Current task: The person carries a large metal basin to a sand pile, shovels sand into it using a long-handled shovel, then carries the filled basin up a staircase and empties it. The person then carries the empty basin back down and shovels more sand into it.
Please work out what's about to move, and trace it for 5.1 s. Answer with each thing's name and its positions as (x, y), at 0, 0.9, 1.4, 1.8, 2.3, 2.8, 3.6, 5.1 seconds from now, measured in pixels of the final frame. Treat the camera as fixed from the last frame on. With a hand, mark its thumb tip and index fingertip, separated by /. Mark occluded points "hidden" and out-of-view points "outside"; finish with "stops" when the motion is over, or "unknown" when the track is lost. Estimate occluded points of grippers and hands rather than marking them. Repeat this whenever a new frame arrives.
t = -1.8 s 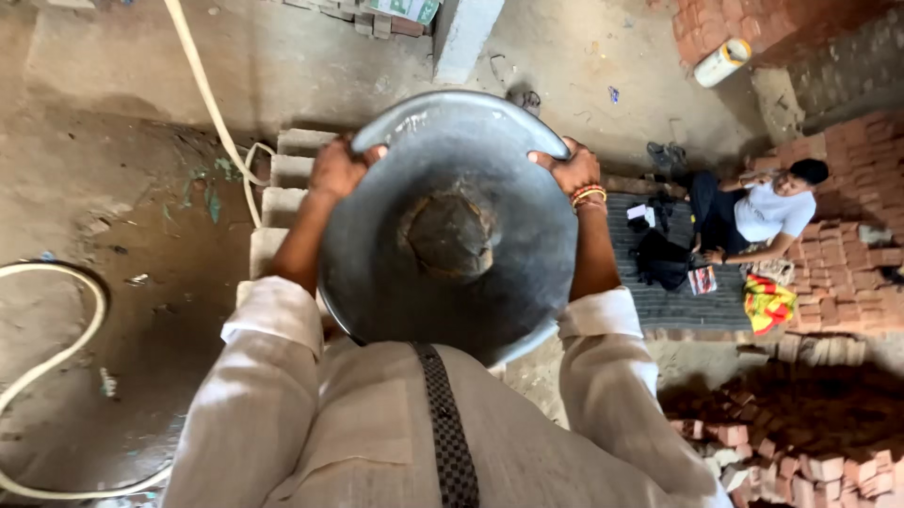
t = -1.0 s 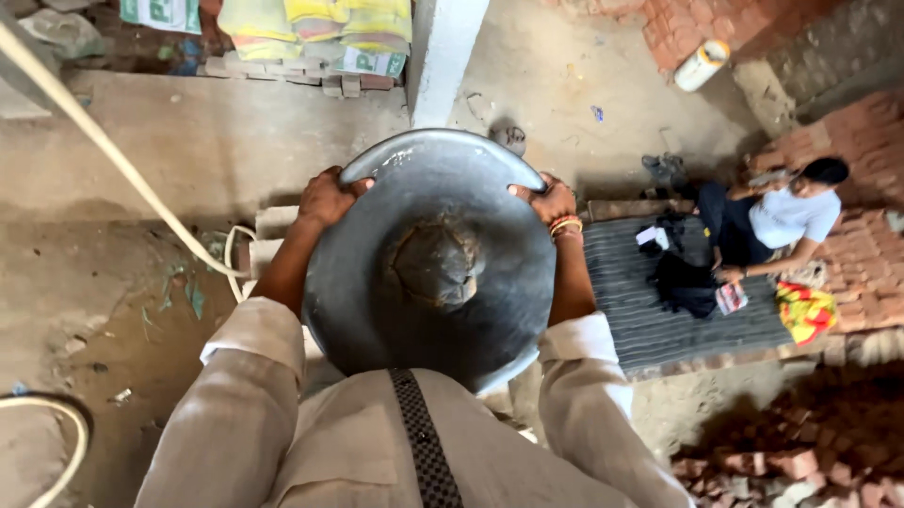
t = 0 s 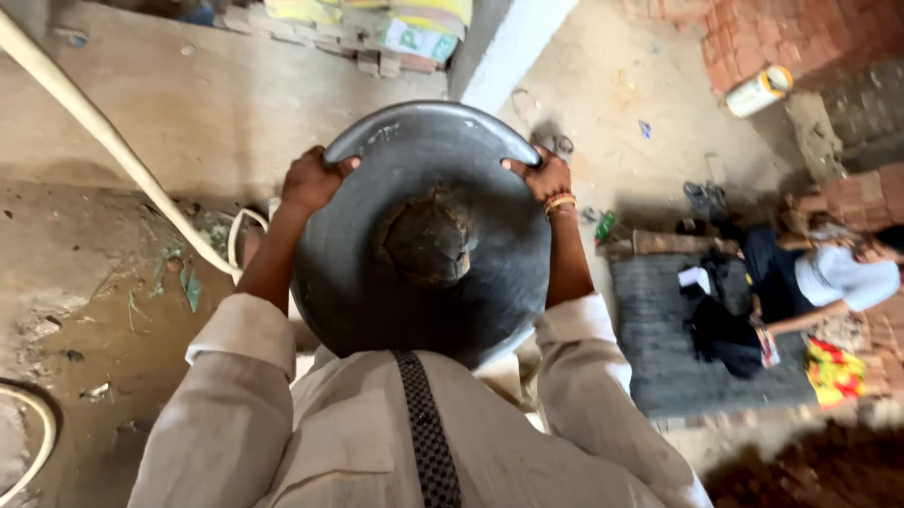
large dark metal basin: (422, 236) (452, 168) (420, 125) (382, 104) (373, 81) (381, 61) (266, 14) outside
left hand: (359, 161)/(331, 166) (405, 101)/(384, 97) (368, 73)/(350, 70) (318, 67)/(300, 77) (319, 42)/(301, 52) (334, 8)/(315, 16) outside/(194, 15) outside
right hand: (503, 163)/(525, 161) (515, 114)/(531, 112) (472, 74)/(488, 75) (414, 35)/(431, 32) (400, 21)/(416, 20) (413, 6)/(428, 3) outside outside

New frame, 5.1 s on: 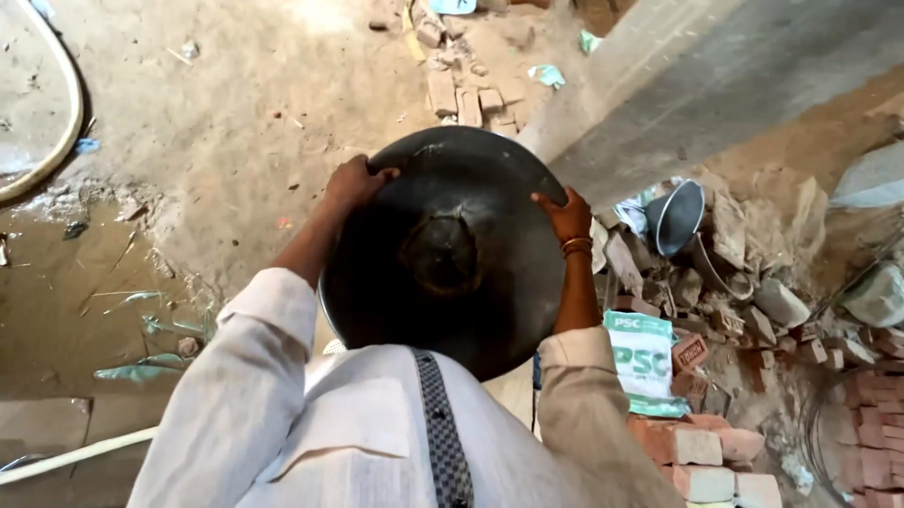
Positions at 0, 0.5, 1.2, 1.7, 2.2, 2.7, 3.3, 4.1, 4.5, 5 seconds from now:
large dark metal basin: (445, 253) (428, 200) (428, 131) (482, 82) (497, 50) (511, 37) (578, 59) (629, 85) (616, 121) (614, 137)
left hand: (398, 174)/(368, 174) (378, 89)/(353, 91) outside outside outside outside outside outside outside (684, 34)/(681, 40)
right hand: (530, 196)/(559, 196) (502, 105)/(526, 109) (506, 5)/(525, 15) outside outside outside outside outside/(739, 4) (692, 75)/(687, 90) (669, 102)/(661, 109)

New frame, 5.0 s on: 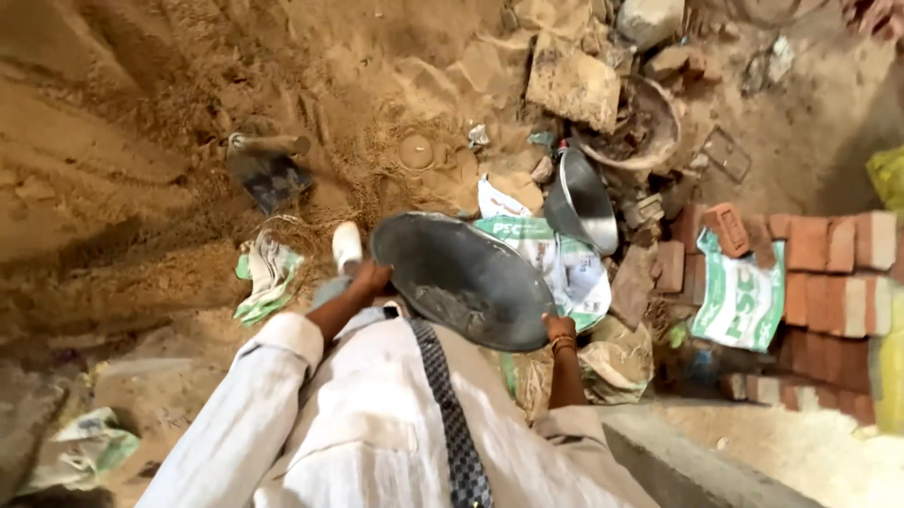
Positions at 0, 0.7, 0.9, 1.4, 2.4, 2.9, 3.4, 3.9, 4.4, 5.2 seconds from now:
large dark metal basin: (463, 282) (462, 146) (421, 137) stops
wooden-handled shovel: (267, 155) (267, 155) (267, 155) (267, 155) (278, 146) (287, 140) (323, 144) stops
left hand: (392, 264)/(397, 263) (391, 95)/(378, 100) (392, 119)/(374, 120) (346, 211)/(331, 221) (313, 134)/(321, 140) (302, 137)/(327, 143) (348, 154)/(370, 175) (337, 127)/(350, 143) (331, 135)/(344, 147) (332, 173)/(341, 187)
right hand: (542, 312)/(550, 325) (534, 164)/(540, 171) (515, 158)/(520, 160) (484, 185)/(478, 183) (291, 125)/(303, 137) (309, 143)/(319, 149) (367, 130)/(376, 127) (362, 132)/(376, 130) (360, 123)/(365, 120) (355, 128)/(356, 125)

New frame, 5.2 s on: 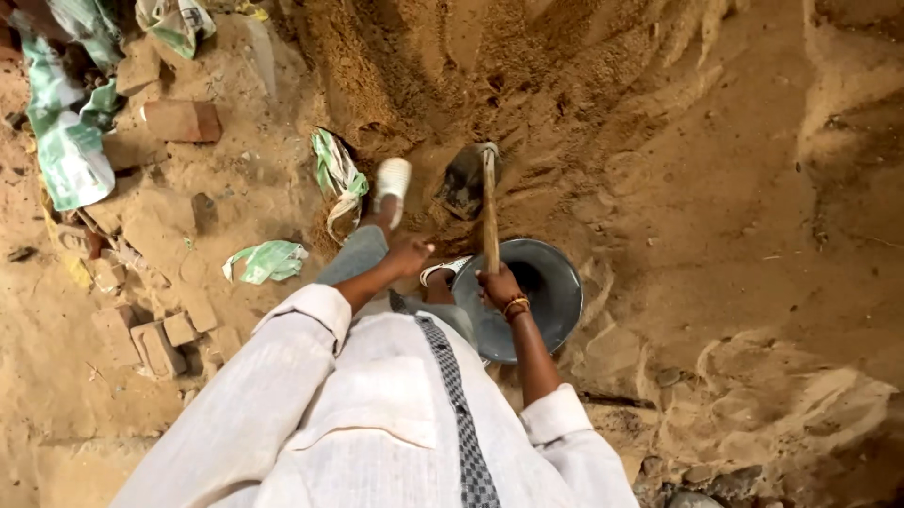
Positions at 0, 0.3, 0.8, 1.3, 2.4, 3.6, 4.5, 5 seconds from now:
wooden-handled shovel: (489, 212) (480, 207) (462, 199) (459, 220) (382, 125) (423, 166) (532, 268) (501, 190)
left hand: (433, 246)/(426, 251) (440, 231)/(421, 248) (473, 218)/(471, 254) (492, 226)/(483, 234) (437, 198)/(446, 211) (428, 204)/(440, 226) (545, 264)/(537, 264) (479, 254)/(473, 262)
right hand: (475, 271)/(482, 269) (474, 273)/(478, 271) (458, 264)/(457, 269) (517, 367)/(516, 370) (401, 181)/(409, 176) (421, 216)/(415, 226) (470, 437)/(488, 432) (438, 293)/(439, 293)

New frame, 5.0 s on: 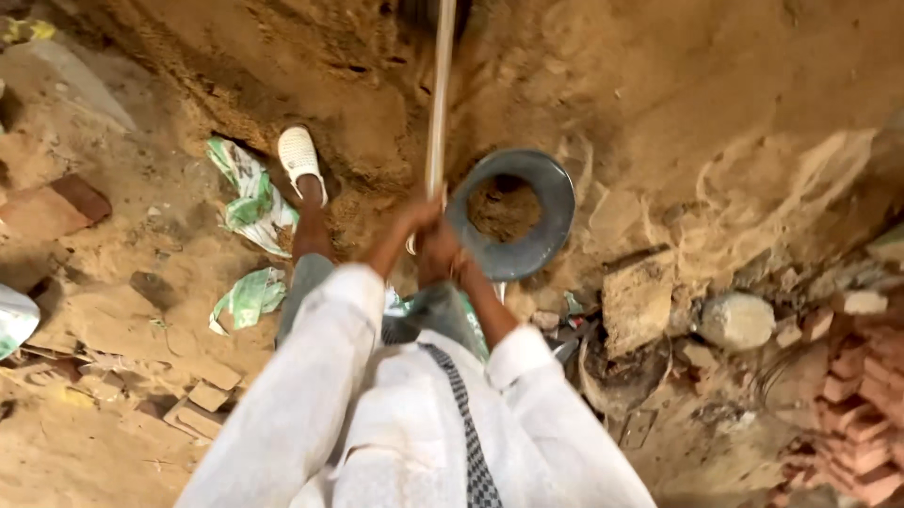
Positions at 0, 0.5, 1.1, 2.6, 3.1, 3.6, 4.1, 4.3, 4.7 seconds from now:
wooden-handled shovel: (441, 92) (413, 190) (462, 237) (432, 210) (457, 256) (491, 265) (360, 103) (349, 106) (371, 123)
left hand: (451, 179)/(448, 189) (428, 270)/(429, 278) (480, 212)/(478, 223) (437, 276)/(430, 293) (475, 225)/(470, 235) (506, 245)/(503, 254) (370, 176)/(360, 194) (355, 173)/(345, 176) (402, 215)/(380, 183)
right hand: (427, 233)/(426, 232) (404, 281)/(401, 289) (521, 417)/(524, 390) (410, 293)/(408, 299) (513, 438)/(513, 410) (560, 462)/(573, 439) (533, 339)/(532, 308) (548, 323)/(550, 308) (566, 354)/(563, 348)

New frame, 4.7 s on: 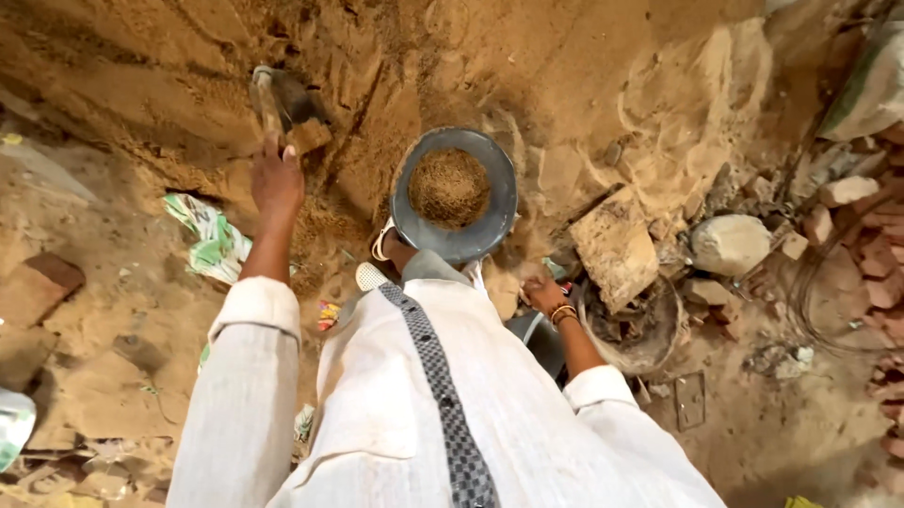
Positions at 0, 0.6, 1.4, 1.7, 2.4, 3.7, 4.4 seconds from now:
large dark metal basin: (453, 196) (453, 196) (453, 196) (453, 196) (458, 206) (421, 210) (315, 315)
left hand: (291, 144)/(269, 128) (292, 158)/(267, 143) (412, 240)/(399, 243) (425, 228)/(415, 229) (412, 236)/(386, 230) (329, 125)/(273, 111) (207, 382)/(199, 404)
right hand: (524, 284)/(522, 283) (543, 321)/(544, 329) (557, 267)/(555, 263) (536, 282)/(536, 283) (521, 216)/(529, 209) (559, 191)/(553, 210) (385, 183)/(389, 182)

